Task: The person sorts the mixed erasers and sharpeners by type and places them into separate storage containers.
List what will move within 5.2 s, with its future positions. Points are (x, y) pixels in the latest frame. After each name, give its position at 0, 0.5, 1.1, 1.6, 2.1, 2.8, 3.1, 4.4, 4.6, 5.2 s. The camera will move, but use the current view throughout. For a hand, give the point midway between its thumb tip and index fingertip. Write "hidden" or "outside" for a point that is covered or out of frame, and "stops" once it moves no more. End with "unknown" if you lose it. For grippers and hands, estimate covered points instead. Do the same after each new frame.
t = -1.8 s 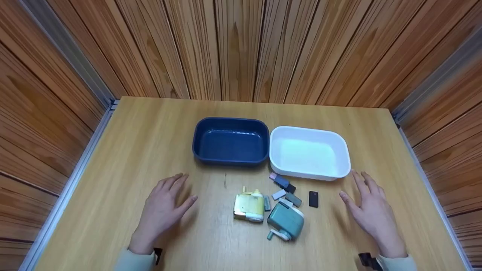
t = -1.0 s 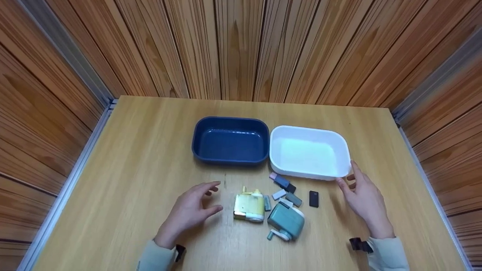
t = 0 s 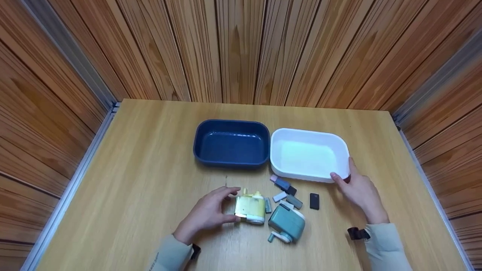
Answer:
yellow crank pencil sharpener: (250, 209) (250, 209) (250, 208) (250, 208) (250, 208) (246, 203) (244, 200) (239, 170) (239, 163) (240, 144)
left hand: (244, 204) (248, 207) (248, 207) (248, 208) (246, 208) (242, 204) (241, 201) (234, 171) (234, 164) (235, 146)

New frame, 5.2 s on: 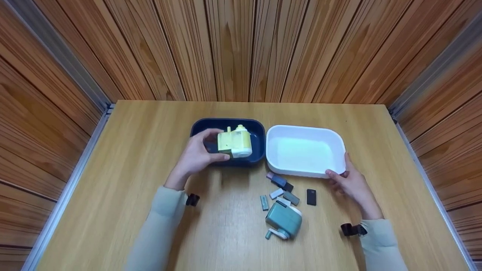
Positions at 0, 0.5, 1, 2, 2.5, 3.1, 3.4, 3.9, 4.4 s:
yellow crank pencil sharpener: (234, 142) (239, 134) (243, 131) (245, 136) (246, 143) stops
left hand: (230, 144) (234, 135) (239, 132) (242, 137) (243, 144) (243, 146) (242, 145) (241, 144) (235, 142)

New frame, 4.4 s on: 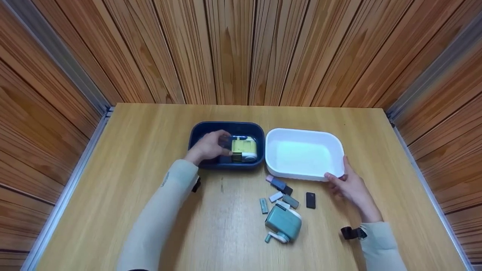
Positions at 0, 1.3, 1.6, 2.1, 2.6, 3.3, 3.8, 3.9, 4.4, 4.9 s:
teal crank pencil sharpener: (283, 222) (283, 222) (283, 222) (283, 222) (284, 222) (284, 222) (284, 221) (285, 220) (283, 213) (274, 203)
left hand: (235, 145) (263, 180) (271, 195) (281, 209) (281, 214) (281, 217) (282, 216) (282, 214) (280, 207) (271, 198)

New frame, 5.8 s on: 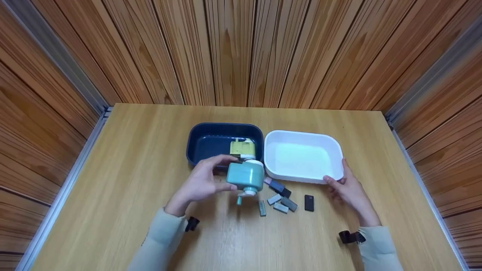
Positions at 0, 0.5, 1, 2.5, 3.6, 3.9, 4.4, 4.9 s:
teal crank pencil sharpener: (246, 175) (227, 162) (216, 149) (214, 135) (215, 147) stops
left hand: (242, 174) (223, 160) (212, 147) (209, 134) (212, 146) (209, 147) (208, 143) (199, 142)

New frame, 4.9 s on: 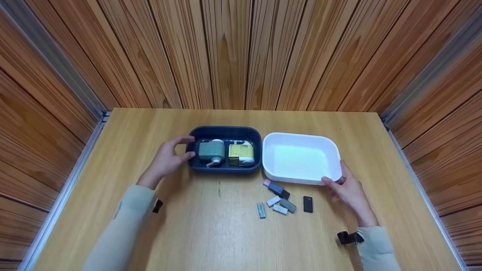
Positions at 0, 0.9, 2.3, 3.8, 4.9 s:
left hand: (198, 145) (189, 160) (195, 153) stops
right hand: (337, 168) (333, 180) (318, 195) (311, 203) (311, 205)

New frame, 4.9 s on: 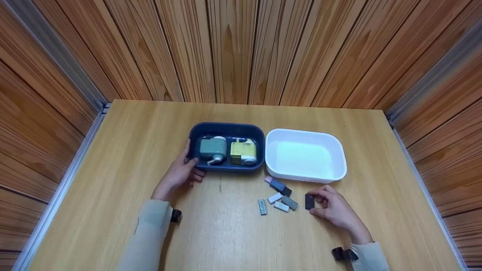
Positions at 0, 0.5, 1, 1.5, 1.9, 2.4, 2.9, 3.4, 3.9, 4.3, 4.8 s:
black rectangular eraser: (310, 202) (310, 200) (311, 201) (312, 196) (315, 191) (317, 185) (314, 175) (315, 159) (316, 144) (322, 137) (324, 138)
right hand: (312, 203) (313, 202) (314, 201) (314, 198) (317, 191) (319, 186) (316, 176) (318, 161) (319, 147) (325, 139) (327, 140)

